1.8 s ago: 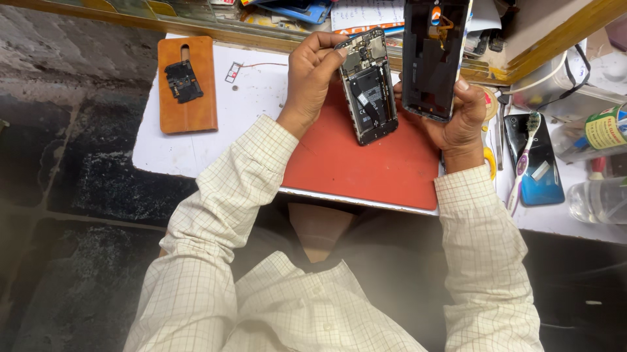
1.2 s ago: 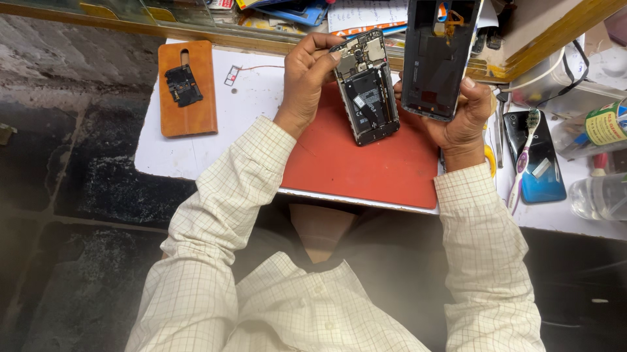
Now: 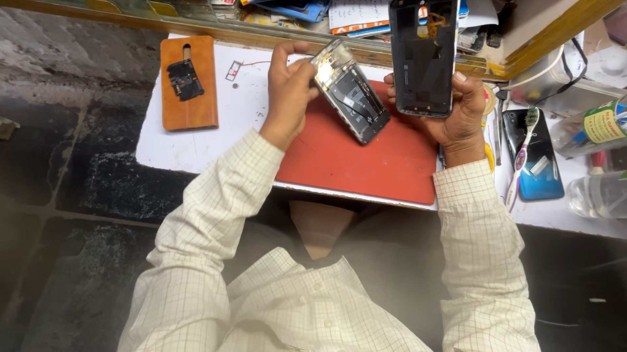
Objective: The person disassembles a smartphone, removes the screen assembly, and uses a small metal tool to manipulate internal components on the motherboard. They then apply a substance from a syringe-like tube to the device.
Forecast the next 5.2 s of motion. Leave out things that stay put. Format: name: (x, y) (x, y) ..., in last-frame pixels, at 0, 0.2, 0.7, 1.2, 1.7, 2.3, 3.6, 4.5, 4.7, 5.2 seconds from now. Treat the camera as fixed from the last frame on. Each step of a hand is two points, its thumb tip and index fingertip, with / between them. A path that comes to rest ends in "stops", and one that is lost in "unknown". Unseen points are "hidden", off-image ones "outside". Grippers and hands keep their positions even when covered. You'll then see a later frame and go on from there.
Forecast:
opened smartphone body with exposed battery and motherboard: (350, 91) (345, 103) (338, 114) (350, 121) (341, 118) stops
phone back cover, black inside and blue patterned outside: (424, 54) (412, 59) (399, 70) (391, 84) (378, 81) (366, 101) (370, 101) (403, 87) (410, 90) (414, 97)
left hand: (312, 68)/(304, 47) (306, 96)/(302, 71) (323, 132)/(304, 90) (332, 143)/(309, 103) (309, 142)/(301, 118) (292, 131)/(305, 117) (292, 134)/(303, 124) stops
right hand: (459, 74)/(407, 61) (451, 76)/(401, 66) (441, 82)/(394, 78) (432, 99)/(398, 81) (405, 109)/(391, 80) (376, 129)/(375, 101) (379, 129)/(379, 100) (429, 113)/(396, 97) (445, 106)/(402, 96) (449, 100)/(407, 98)

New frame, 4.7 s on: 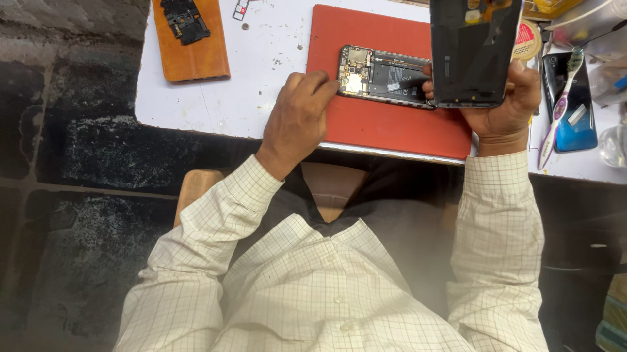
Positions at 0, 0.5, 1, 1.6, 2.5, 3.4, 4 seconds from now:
phone back cover, black inside and blue patterned outside: (473, 41) (469, 48) (460, 53) (456, 48) (393, 37) (389, 32) (389, 32)
left hand: (319, 98)/(333, 83) (321, 100)/(335, 83) (321, 99)/(335, 84) (302, 99)/(320, 75) (297, 98)/(312, 85) (316, 97)/(322, 77) (323, 121)/(341, 97)
right hand: (520, 66)/(458, 48) (517, 54)/(459, 48) (510, 54)/(453, 49) (471, 66)/(465, 51) (411, 32)/(426, 14) (415, 107)/(444, 70) (435, 127)/(456, 92)

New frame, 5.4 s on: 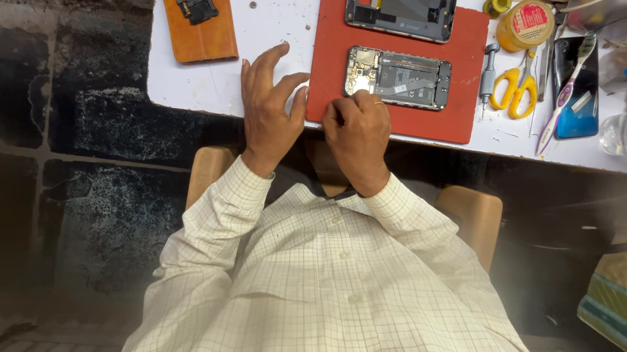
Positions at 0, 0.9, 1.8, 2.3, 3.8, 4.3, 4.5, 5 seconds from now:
left hand: (306, 89)/(306, 80) (315, 89)/(317, 80) (291, 93)/(294, 83) (312, 98)/(319, 84) (338, 103)/(335, 100) (296, 73)/(293, 73) (319, 91)/(314, 69) (329, 85)/(331, 71)
right hand: (333, 105)/(337, 108) (379, 105)/(388, 71) (362, 96)/(369, 81) (336, 94)/(340, 94) (375, 108)/(381, 106) (390, 100)/(396, 95) (388, 99)/(396, 95) (397, 99)/(402, 95)

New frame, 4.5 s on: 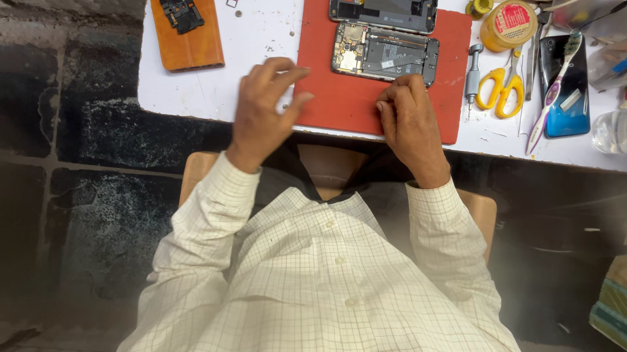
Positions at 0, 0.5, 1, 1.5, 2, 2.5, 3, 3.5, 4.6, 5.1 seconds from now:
left hand: (310, 95)/(304, 74) (320, 89)/(322, 76) (287, 83)/(285, 80) (275, 64)/(267, 71) (241, 19)/(240, 18) (366, 113)/(362, 104) (359, 107)/(353, 108) (363, 107)/(356, 107) (365, 111)/(360, 109) (363, 115)/(358, 117)
right hand: (380, 101)/(387, 97) (388, 101)/(392, 96) (395, 100)/(401, 97) (396, 101)/(401, 99) (392, 102)/(398, 99) (377, 108)/(382, 103) (386, 107)/(391, 103) (546, 134)/(554, 129) (582, 118)/(591, 117) (429, 134)/(434, 132)

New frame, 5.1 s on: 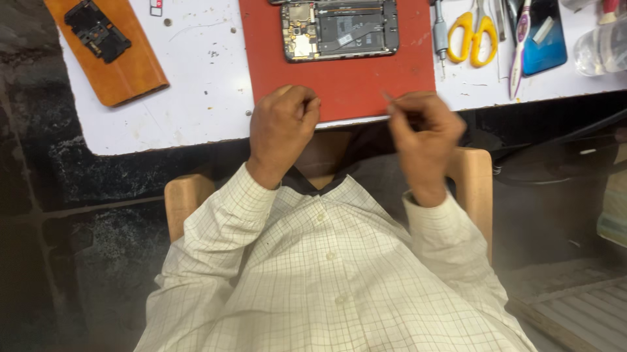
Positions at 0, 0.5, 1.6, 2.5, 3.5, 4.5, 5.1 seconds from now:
small thin reddish pick: (387, 98) (346, 95) (419, 35) hidden hidden hidden hidden
left hand: (315, 101)/(312, 105) (313, 102)/(310, 106) (303, 90)/(299, 90) (305, 92)/(298, 97) (300, 91)/(296, 94) (301, 91)/(295, 86) (295, 86)/(290, 89)
right hand: (394, 105)/(398, 103) (352, 99)/(352, 95) (377, 64)/(375, 65) outside outside/(393, 3) outside/(386, 4) outside/(380, 1)

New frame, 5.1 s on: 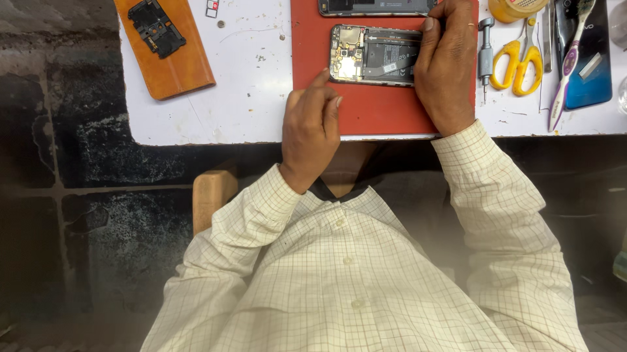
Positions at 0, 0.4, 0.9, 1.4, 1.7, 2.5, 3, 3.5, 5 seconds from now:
left hand: (339, 96)/(334, 98) (341, 100)/(334, 106) (349, 114)/(344, 118) (348, 118)/(344, 119) (348, 119)/(343, 122) (350, 119)/(343, 125) stops
right hand: (432, 16)/(434, 21) (431, 15)/(430, 23) (403, 95)/(407, 95) (375, 120)/(377, 116) (367, 120)/(369, 119) (367, 121)/(372, 124) (373, 119)/(376, 122) (366, 119)/(369, 122) (368, 120)/(370, 119)

